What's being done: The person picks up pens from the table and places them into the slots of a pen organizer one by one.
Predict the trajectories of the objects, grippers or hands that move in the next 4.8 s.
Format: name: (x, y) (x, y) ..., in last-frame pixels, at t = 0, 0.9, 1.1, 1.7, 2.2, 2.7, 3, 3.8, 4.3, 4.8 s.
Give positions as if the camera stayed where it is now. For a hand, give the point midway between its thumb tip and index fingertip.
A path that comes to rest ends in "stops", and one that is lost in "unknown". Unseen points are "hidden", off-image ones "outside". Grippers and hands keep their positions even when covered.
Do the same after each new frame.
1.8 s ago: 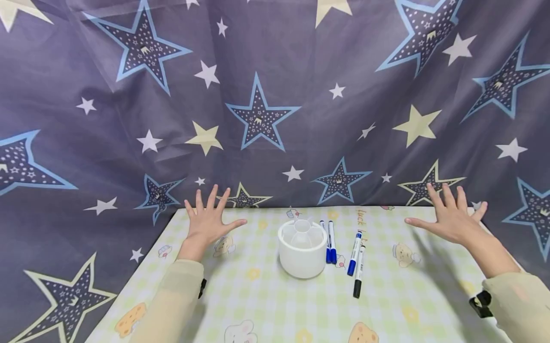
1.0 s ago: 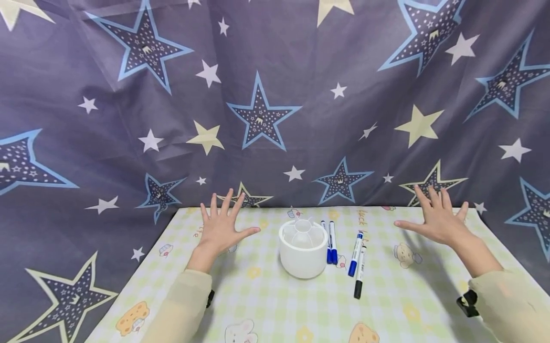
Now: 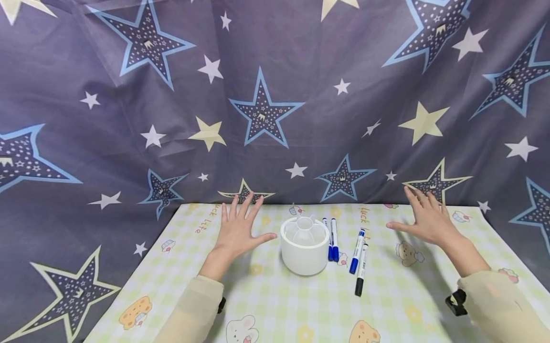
left hand: (263, 215) (277, 224) (279, 225) (283, 228) (280, 226) stops

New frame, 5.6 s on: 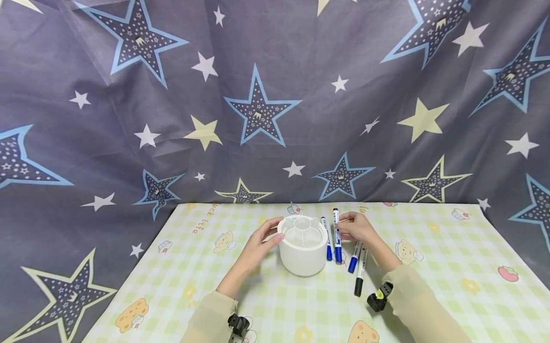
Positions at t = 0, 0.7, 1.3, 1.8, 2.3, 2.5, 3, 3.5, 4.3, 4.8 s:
blue-capped marker: (337, 236) (339, 226) (340, 208) (331, 210) (326, 218) (323, 234) stops
right hand: (329, 222) (333, 212) (337, 197) (330, 202) (326, 210) (330, 208) (350, 212) (358, 221) (352, 230) (355, 228)

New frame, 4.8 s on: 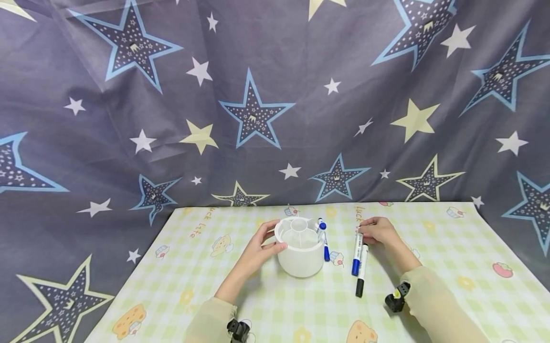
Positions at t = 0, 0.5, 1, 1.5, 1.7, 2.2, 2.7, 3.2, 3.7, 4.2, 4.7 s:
blue-capped marker: (358, 252) (359, 245) (350, 228) (343, 209) (339, 205) (333, 201) (324, 206) (319, 211) (320, 227) stops
right hand: (352, 229) (356, 220) (354, 204) (353, 189) (351, 186) (342, 184) (330, 194) (319, 201) (331, 206) (359, 216) (361, 231)

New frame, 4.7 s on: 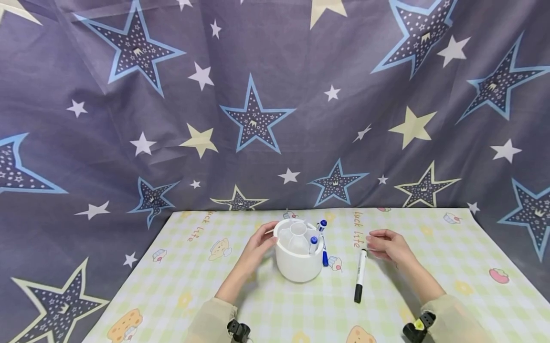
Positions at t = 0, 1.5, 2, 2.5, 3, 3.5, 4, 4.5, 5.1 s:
black-capped marker: (361, 275) (365, 275) (364, 267) (356, 246) (345, 212) (326, 202) (317, 209) (313, 214) (313, 223)
right hand: (359, 235) (356, 248) (355, 239) (353, 220) (351, 194) (336, 186) (319, 195) (312, 203) (314, 206)

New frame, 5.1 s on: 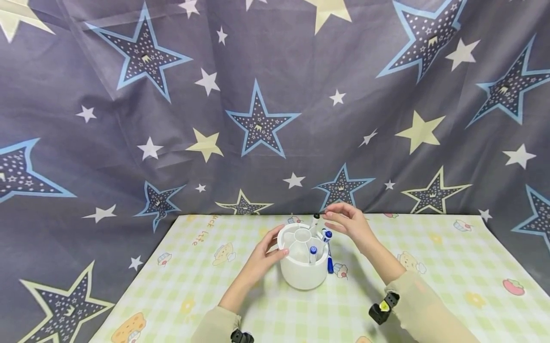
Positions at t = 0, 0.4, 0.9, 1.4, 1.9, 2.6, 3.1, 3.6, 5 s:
blue-capped marker: (330, 256) (330, 256) (330, 256) (330, 256) (330, 256) (329, 254) (335, 247) (338, 230) (325, 203)
right hand: (319, 211) (324, 214) (325, 219) (323, 222) (322, 229) (320, 236) (327, 228) (337, 210) (332, 189)

